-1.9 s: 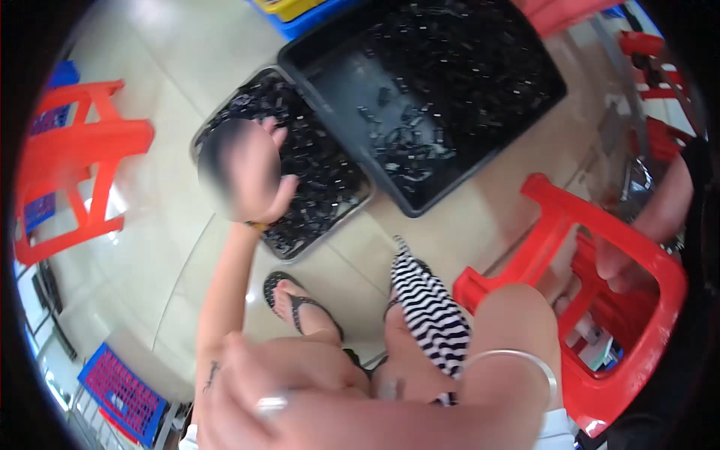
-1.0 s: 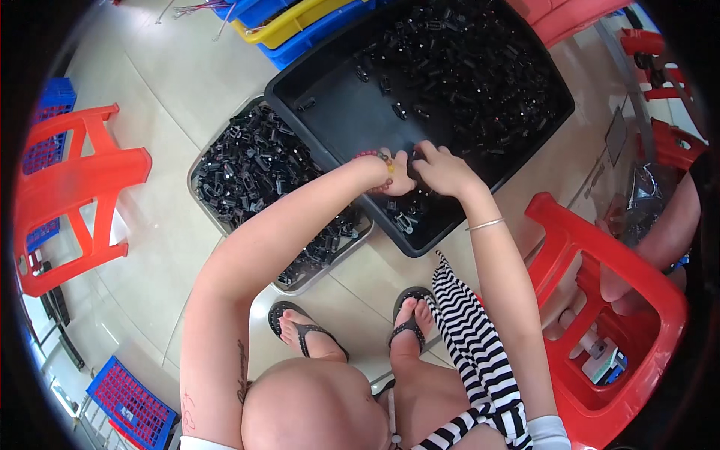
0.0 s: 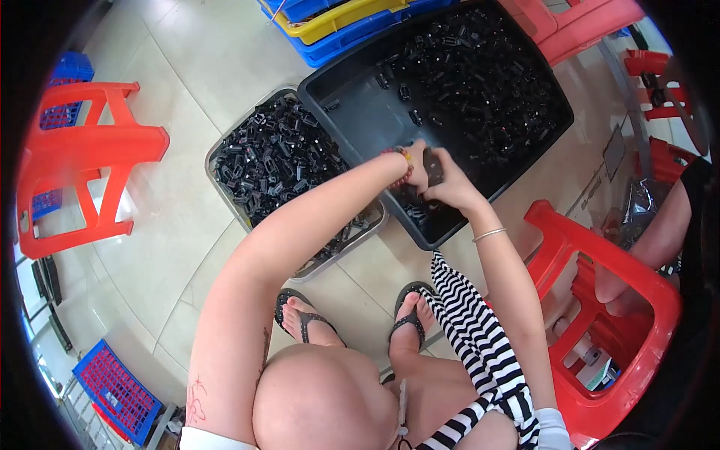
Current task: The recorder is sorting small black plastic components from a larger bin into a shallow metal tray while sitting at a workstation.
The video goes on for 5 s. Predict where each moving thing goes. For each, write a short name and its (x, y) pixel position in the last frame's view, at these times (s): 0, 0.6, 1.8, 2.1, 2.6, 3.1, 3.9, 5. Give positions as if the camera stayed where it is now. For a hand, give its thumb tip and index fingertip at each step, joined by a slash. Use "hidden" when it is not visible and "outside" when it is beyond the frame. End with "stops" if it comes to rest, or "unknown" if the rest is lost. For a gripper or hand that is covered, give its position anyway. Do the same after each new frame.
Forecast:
handful of black plastic parts: (432, 168) (325, 206) hidden hidden hidden hidden hidden hidden
left hand: (417, 196)/(421, 172) (324, 227)/(322, 179) (299, 252)/(268, 224) (289, 244)/(266, 216) (263, 220)/(236, 203) (253, 197)/(225, 184) (228, 194)/(224, 180) (226, 201)/(218, 186)
right hand: (424, 194)/(427, 152) (340, 226)/(330, 177) (349, 243)/(372, 196) (354, 239)/(375, 194) (333, 287)/(322, 279) (345, 252)/(336, 249) (534, 81)/(546, 71) (438, 73)/(454, 54)

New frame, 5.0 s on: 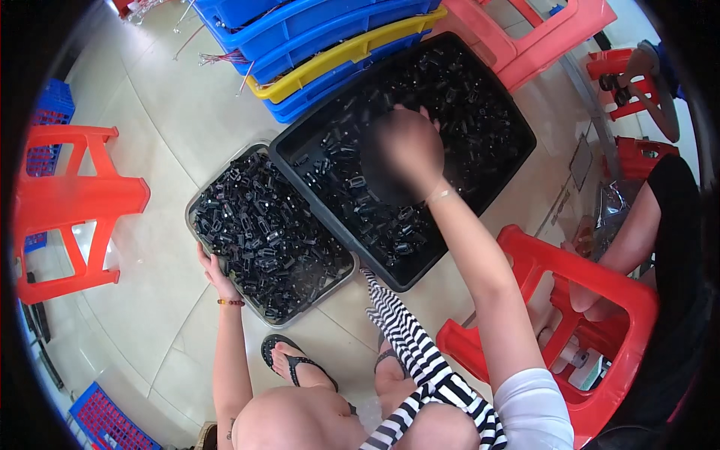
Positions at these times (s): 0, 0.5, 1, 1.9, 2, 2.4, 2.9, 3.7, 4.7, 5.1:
left hand: (210, 254)/(202, 240) (224, 253)/(218, 250) stops
right hand: (385, 129)/(399, 108) (383, 226)/(386, 191) (451, 122)/(454, 120) (372, 134)/(379, 103) (347, 144)/(350, 110) (404, 85)/(413, 69) (436, 102)/(445, 80) (418, 176)/(433, 142) (457, 268)/(478, 215) (440, 282)/(468, 235)

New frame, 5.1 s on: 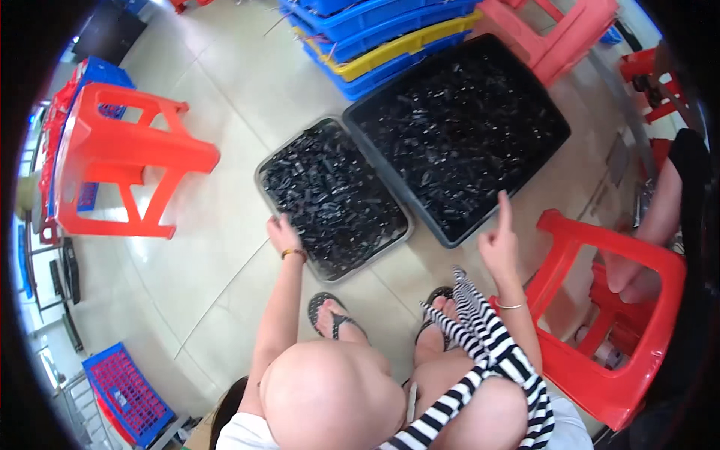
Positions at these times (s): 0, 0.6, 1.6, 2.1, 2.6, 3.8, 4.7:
shallow metal tray of black parts: (332, 199) (332, 199) (337, 198) (332, 198) (266, 165) hidden hidden
left hand: (283, 213)/(277, 215) (346, 263)/(324, 233) (285, 169)/(269, 152) (280, 135)/(285, 145) (185, 107)/(197, 113) unknown
right hand: (484, 237)/(507, 194) (369, 259)/(358, 230) (393, 264)/(396, 255) (390, 238)/(383, 242) (359, 192)/(351, 207) unknown

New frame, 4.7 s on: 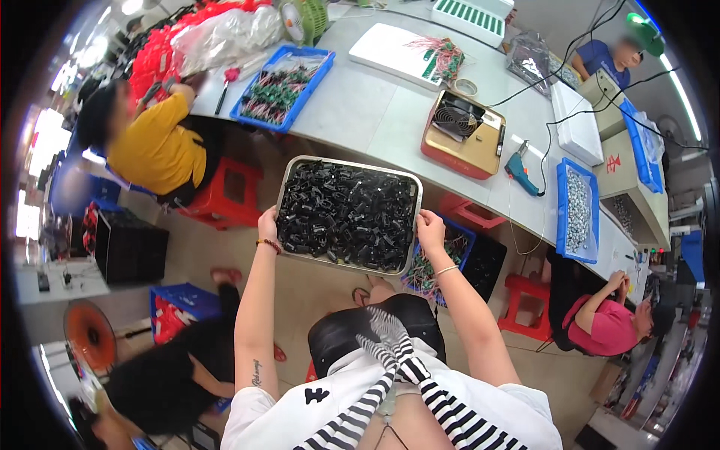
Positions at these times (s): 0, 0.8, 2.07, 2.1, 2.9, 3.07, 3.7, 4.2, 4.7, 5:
shallow metal tray of black parts: (348, 215) (355, 166) (389, 130) stops
left hand: (275, 208)/(284, 204) (294, 155)/(296, 152) (329, 136)/(330, 140) (329, 135)/(330, 139) (278, 212)/(275, 209) (279, 207)/(276, 202) (284, 186)/(282, 182) (309, 62)/(298, 73) (162, 61)/(158, 75) (180, 65)/(206, 84)
right hand: (419, 215)/(418, 211) (416, 187)/(423, 184) (427, 204)/(419, 204) (429, 210)/(421, 209) (386, 309)/(378, 311) (361, 318)/(353, 318) (316, 310)/(312, 310) (424, 300)/(410, 307) unknown

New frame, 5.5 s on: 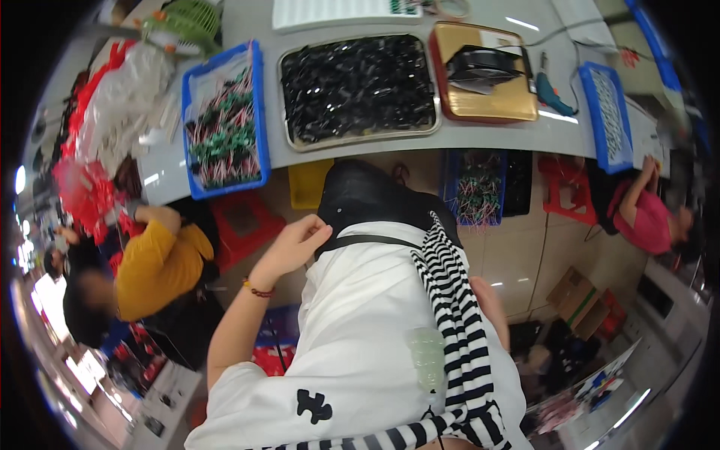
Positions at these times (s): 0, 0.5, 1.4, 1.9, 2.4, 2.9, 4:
red plastic stool with stickers: (457, 301) (457, 301) (457, 301) (457, 301) (457, 301) (457, 301) (421, 226)
left hand: (330, 232)/(324, 236) (349, 255)/(342, 256) (330, 316)/(328, 313) (376, 196)/(365, 199) (353, 150)/(348, 152) (347, 130)/(353, 132) (339, 141)/(343, 133)
right hand: (479, 281)/(469, 281) (503, 251)/(499, 259) (467, 279)/(463, 278) (458, 258)/(456, 258) (357, 324)/(354, 323) (355, 325)/(353, 321) (407, 252)/(423, 255)

